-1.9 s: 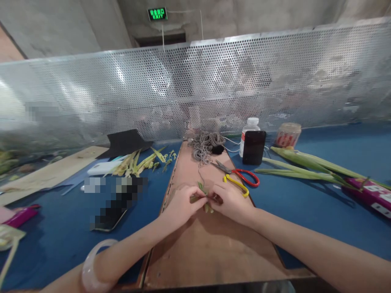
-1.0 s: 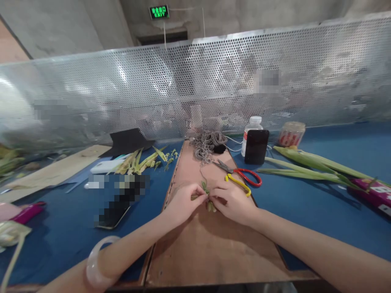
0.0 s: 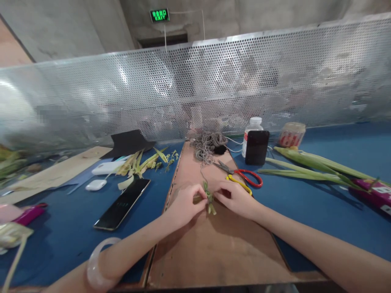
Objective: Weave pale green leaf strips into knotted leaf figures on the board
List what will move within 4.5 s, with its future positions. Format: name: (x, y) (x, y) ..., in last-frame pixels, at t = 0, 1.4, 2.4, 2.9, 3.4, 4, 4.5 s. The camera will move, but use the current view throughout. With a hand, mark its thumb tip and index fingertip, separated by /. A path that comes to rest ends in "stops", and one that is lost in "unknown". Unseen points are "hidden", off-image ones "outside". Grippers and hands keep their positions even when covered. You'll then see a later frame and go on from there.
right hand: (216, 193)/(215, 198) (216, 205)/(214, 205) (217, 206)/(214, 205) (215, 203)/(214, 205) (218, 204)/(216, 205) (216, 201)/(215, 206) (212, 200)/(213, 207)

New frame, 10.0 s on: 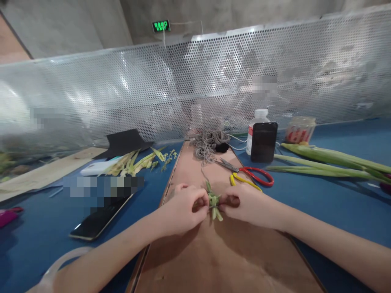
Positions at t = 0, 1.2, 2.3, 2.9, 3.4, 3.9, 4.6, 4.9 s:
knotted pale green leaf figure: (214, 201) (214, 201) (214, 201) (214, 204) (214, 203) (213, 194) (207, 187) (210, 188)
left hand: (206, 206)/(206, 210) (209, 210)/(207, 213) (208, 203)/(213, 194) (210, 200)/(214, 202) (207, 203)/(215, 200) (205, 190)/(209, 189) (212, 190)/(210, 188) (213, 193)/(211, 189)
right hand: (227, 205)/(228, 211) (227, 205)/(229, 211) (221, 201)/(222, 199) (218, 201)/(222, 199) (220, 202)/(221, 200) (228, 200)/(218, 193) (218, 192)/(217, 191) (221, 186)/(220, 194)

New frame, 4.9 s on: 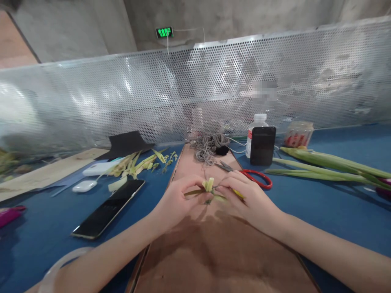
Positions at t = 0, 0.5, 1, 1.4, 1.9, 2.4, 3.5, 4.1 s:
knotted pale green leaf figure: (209, 190) (209, 190) (210, 192) (210, 192) (209, 191) (210, 193) (220, 231) (222, 232)
left hand: (212, 194)/(211, 191) (212, 195)/(210, 192) (213, 197)/(212, 194) (213, 196)/(211, 194) (212, 196)/(212, 193) (212, 198)/(213, 195) (218, 230)/(213, 223) (225, 227)/(214, 223)
right hand: (220, 188)/(219, 196) (220, 188)/(221, 193) (221, 190)/(220, 195) (222, 191)/(220, 194) (220, 194)/(221, 197) (221, 195)/(216, 193) (214, 216)/(220, 225) (211, 208)/(228, 219)

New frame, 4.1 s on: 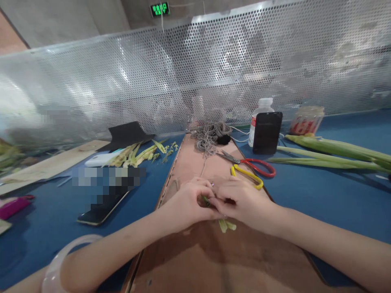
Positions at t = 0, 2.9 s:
knotted pale green leaf figure: (222, 220) (207, 206)
left hand: (225, 215)/(215, 211) (208, 201)/(215, 204)

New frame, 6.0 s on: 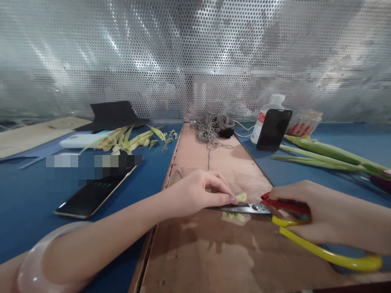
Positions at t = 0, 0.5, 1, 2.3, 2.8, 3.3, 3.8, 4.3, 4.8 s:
knotted pale green leaf figure: (233, 208) (233, 209) (234, 209) (222, 205) (222, 205) (226, 209) (225, 190) (226, 184) (228, 192)
red and yellow handled scissors: hidden hidden (275, 215) hidden hidden (322, 194) (252, 165) (248, 158) (250, 162)
left hand: (233, 200)/(239, 203) (234, 200)/(239, 203) (234, 201)/(239, 203) (221, 171)/(224, 173) (197, 163)/(201, 161) (226, 222)/(228, 208) (218, 189)/(226, 189) (225, 190)/(228, 181) (225, 190)/(231, 190)

